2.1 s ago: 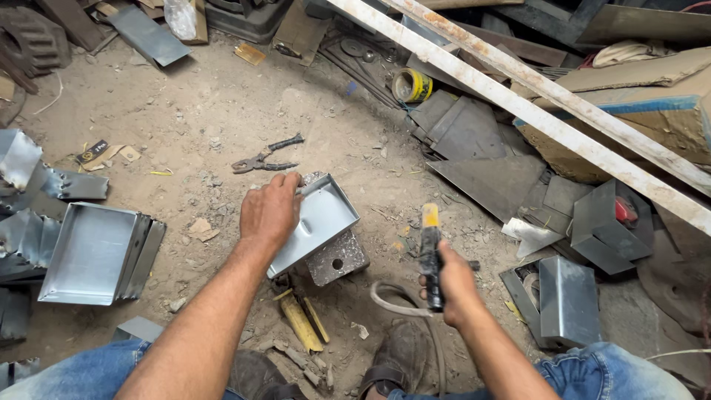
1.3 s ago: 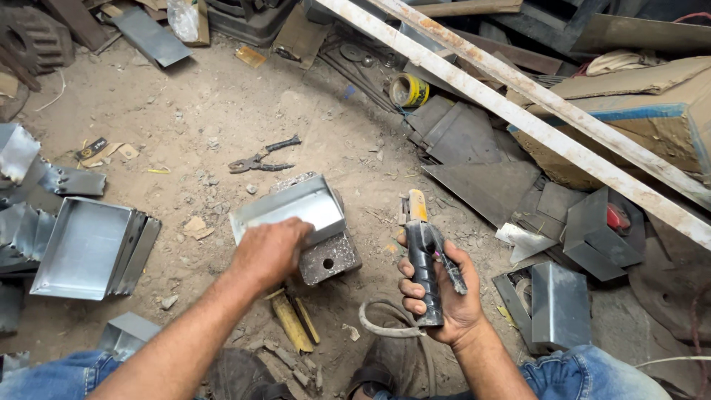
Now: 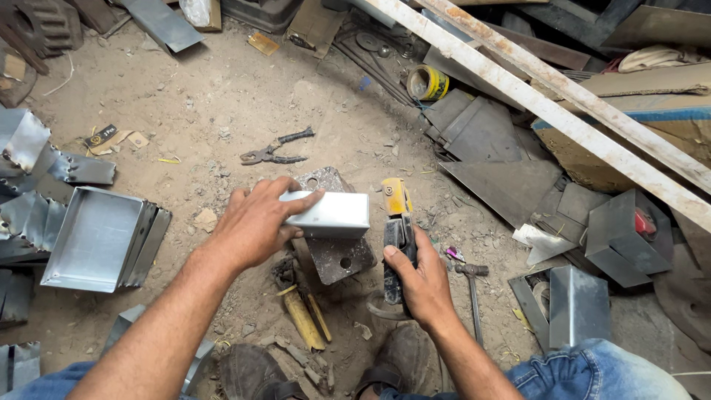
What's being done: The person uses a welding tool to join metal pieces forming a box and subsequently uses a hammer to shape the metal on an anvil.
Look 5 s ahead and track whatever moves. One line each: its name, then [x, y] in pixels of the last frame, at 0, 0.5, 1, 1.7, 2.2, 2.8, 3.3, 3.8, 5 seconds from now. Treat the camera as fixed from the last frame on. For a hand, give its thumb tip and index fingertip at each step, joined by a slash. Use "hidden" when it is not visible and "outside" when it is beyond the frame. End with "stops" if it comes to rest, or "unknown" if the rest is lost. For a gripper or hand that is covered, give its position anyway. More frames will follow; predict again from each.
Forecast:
left hand: [295, 239]/[319, 200] [294, 241]/[291, 190] [299, 240]/[291, 195] [298, 238]/[293, 191] stops

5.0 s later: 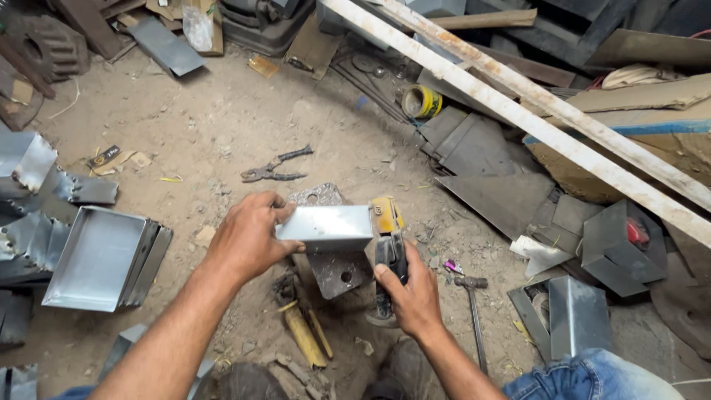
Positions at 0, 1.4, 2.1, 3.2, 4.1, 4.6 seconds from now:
yellow and black welding electrode holder: [389, 252] [395, 250] [392, 248] [393, 249] [403, 248] [394, 249]
right hand: [378, 262]/[396, 232] [387, 261]/[389, 240] [377, 267]/[400, 236] [381, 265]/[395, 236] [392, 261]/[399, 240] [385, 264]/[394, 237]

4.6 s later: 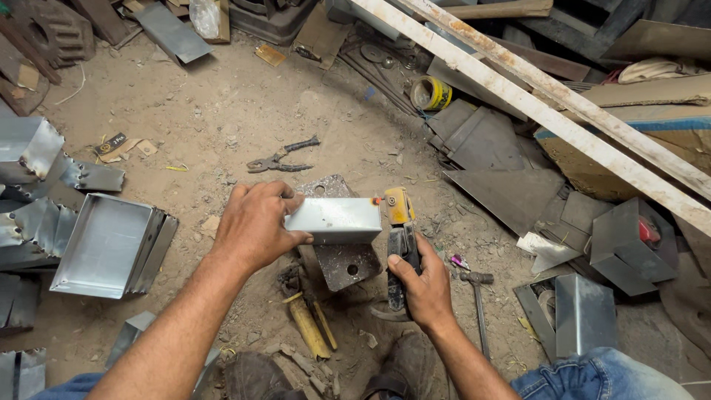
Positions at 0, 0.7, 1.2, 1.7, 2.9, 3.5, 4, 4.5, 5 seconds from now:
yellow and black welding electrode holder: [401, 243] [400, 244] [406, 241] [402, 243] [398, 244] [407, 248] [403, 251] [403, 252] [419, 256]
right hand: [392, 259]/[400, 232] [389, 260]/[400, 230] [389, 263]/[411, 231] [391, 258]/[401, 231] [387, 260]/[399, 232] [397, 265]/[402, 239] [394, 266]/[399, 240] [394, 268]/[399, 238] [414, 267]/[407, 249]

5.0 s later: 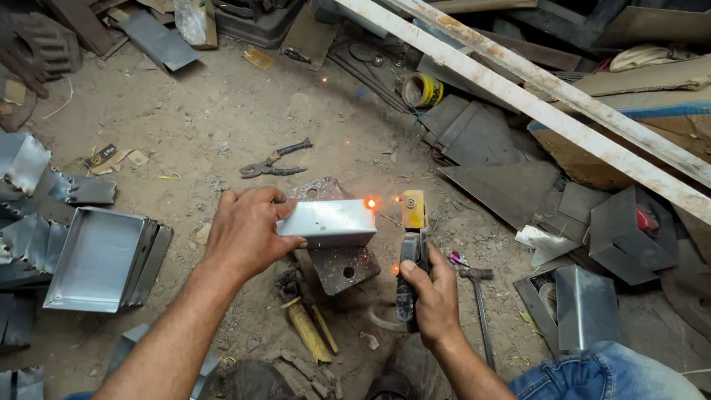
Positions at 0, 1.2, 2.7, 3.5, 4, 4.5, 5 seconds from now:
yellow and black welding electrode holder: [412, 251] [397, 249] [398, 247] [406, 248] [401, 248] [401, 248] [419, 246]
right hand: [407, 262]/[400, 244] [389, 263]/[396, 246] [389, 264]/[395, 241] [400, 263]/[398, 241] [395, 263]/[393, 247] [390, 261]/[410, 233] [424, 251]/[412, 251]

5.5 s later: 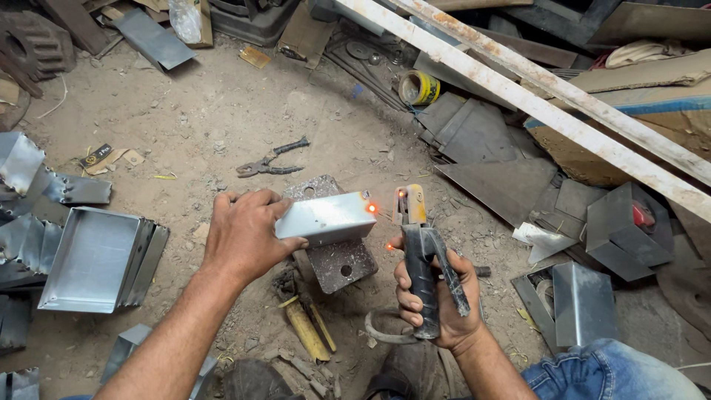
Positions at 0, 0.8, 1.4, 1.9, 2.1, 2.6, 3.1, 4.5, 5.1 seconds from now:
yellow and black welding electrode holder: [421, 256] [405, 262] [399, 263] [399, 263] [413, 254] [400, 263] [400, 263] [400, 266] [429, 254]
left hand: [304, 252]/[288, 207] [301, 251]/[286, 207] [303, 250]/[287, 205] [301, 250]/[288, 208] [304, 248]/[289, 205] [304, 248]/[291, 206] [300, 248]/[284, 226] [307, 244]/[289, 215] [303, 247]/[289, 204]
right hand: [449, 252]/[395, 242] [402, 269]/[399, 260] [395, 271]/[391, 262] [395, 272]/[391, 263] [410, 266]/[403, 255] [399, 270]/[392, 258] [398, 274]/[401, 254] [397, 278]/[395, 259] [430, 251]/[424, 261]

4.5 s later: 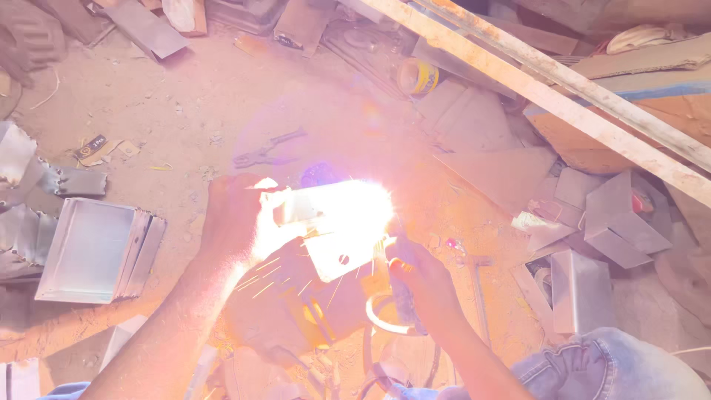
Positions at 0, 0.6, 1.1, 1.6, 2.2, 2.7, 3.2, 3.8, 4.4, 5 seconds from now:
yellow and black welding electrode holder: [399, 253] [429, 241] [418, 251] [410, 239] [428, 198] [428, 216] [440, 192] [462, 232] [457, 200] [456, 205]
left hand: [305, 231]/[286, 203] [301, 235]/[286, 192] [312, 239]/[304, 175] [311, 232]/[303, 186] [313, 233]/[305, 182] [291, 291]/[291, 214] [306, 196]/[308, 144] [298, 228]/[298, 177] outside outside
right hand: [396, 265]/[394, 246] [429, 238]/[423, 248] [405, 258]/[412, 256] [410, 261]/[423, 244] [429, 218]/[441, 197] [435, 224]/[439, 211] [446, 209]/[448, 189] [461, 252]/[452, 238] [464, 207]/[455, 202] [454, 216]/[446, 206]

